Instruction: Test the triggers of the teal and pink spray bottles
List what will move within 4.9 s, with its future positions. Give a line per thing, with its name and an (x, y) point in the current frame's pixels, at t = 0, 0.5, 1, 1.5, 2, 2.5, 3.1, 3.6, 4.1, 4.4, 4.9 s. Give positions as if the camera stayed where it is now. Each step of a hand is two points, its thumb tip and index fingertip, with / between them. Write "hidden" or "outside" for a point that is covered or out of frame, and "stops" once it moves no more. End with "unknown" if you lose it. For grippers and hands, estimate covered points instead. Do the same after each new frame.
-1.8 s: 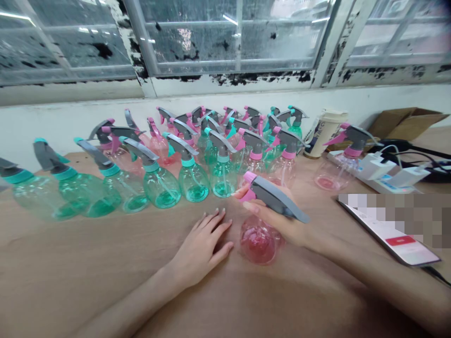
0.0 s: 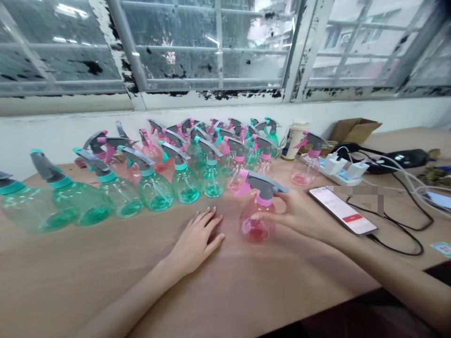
pink spray bottle: (259, 210) (298, 173) (287, 165) stops
pale pink spray bottle: (307, 161) (307, 161) (307, 161) (307, 161) (313, 157) (303, 188) (254, 217) (242, 211) (234, 207) (237, 207) (239, 210)
right hand: (258, 216)/(255, 199) (295, 171)/(299, 168) (280, 161)/(288, 159) (308, 154)/(311, 157) (306, 153)/(312, 153) (295, 187)/(304, 183) (247, 218)/(249, 200) (241, 199)/(242, 198) (225, 198)/(223, 195) (226, 197)/(224, 200) (223, 202)/(219, 200)

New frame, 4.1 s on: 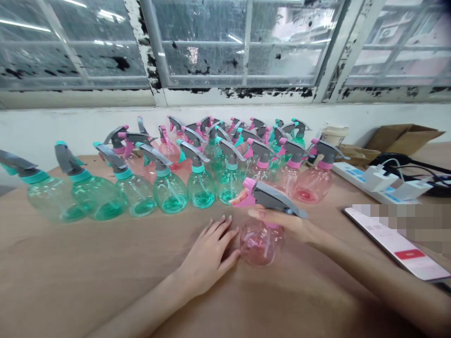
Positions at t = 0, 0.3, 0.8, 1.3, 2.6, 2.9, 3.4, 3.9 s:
pale pink spray bottle: (264, 227) (272, 225) (275, 231) stops
right hand: (251, 212)/(247, 207) (254, 212)/(249, 214) (249, 218)/(243, 213) (248, 216)/(250, 220) (253, 214)/(261, 220) (250, 214)/(248, 208) (251, 213)/(245, 208) (251, 211)/(261, 219)

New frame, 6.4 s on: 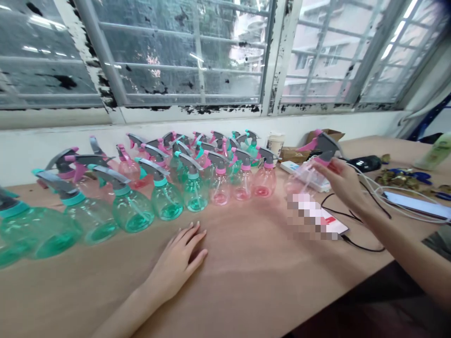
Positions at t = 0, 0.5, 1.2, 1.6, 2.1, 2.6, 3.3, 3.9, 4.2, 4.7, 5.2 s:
pale pink spray bottle: (310, 173) (287, 171) (285, 175) stops
pale teal spray bottle: outside outside outside outside outside outside (55, 317) (143, 268) (139, 270) (154, 251) (157, 251)
left hand: (205, 250)/(206, 233) (204, 250)/(205, 232) (189, 255)/(194, 241) (102, 297)/(114, 275) outside outside (42, 319)/(73, 283) (145, 259)/(137, 211) (154, 246)/(162, 213) (166, 232)/(178, 212) (167, 233)/(180, 218)
right hand: (311, 166)/(310, 165) (287, 161)/(295, 169) (290, 177)/(295, 168) (207, 255)/(205, 243) outside/(101, 322) outside/(100, 325) (174, 289)/(174, 265) (223, 247)/(221, 223) (204, 253)/(202, 234) (202, 250)/(198, 234) (203, 250)/(198, 235)

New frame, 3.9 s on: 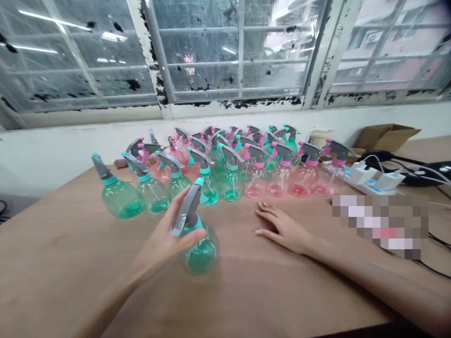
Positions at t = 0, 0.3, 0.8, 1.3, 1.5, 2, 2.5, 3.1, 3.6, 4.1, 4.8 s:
pale teal spray bottle: (197, 235) (197, 235) (207, 224) stops
left hand: (201, 228)/(191, 189) (208, 219)/(212, 193) (216, 209)/(225, 194) (217, 210)/(226, 200) (217, 212)/(228, 196) (218, 212)/(227, 195) (216, 209)/(224, 196) (219, 211)/(230, 193) (218, 207)/(221, 210) (216, 214)/(228, 195) (217, 210)/(221, 207)
right hand: (258, 234)/(255, 212) (241, 236)/(237, 219) stops

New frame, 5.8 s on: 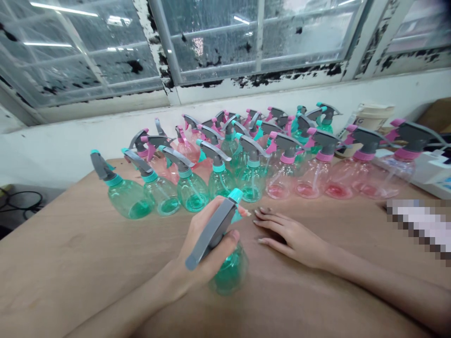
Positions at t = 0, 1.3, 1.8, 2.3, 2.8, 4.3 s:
pale teal spray bottle: (225, 247) (225, 246) (133, 265) (46, 240) hidden (86, 198)
teal spray bottle: (125, 191) (125, 191) (125, 191) (125, 191) (125, 191) (201, 247)
left hand: (237, 231)/(242, 218) (239, 254)/(230, 213) (132, 268)/(128, 253) (47, 236)/(55, 225) unknown
right hand: (262, 243)/(253, 224) (263, 243)/(253, 225) (264, 246)/(255, 228) (265, 244)/(256, 228) (264, 244)/(257, 228) (280, 242)/(267, 225)

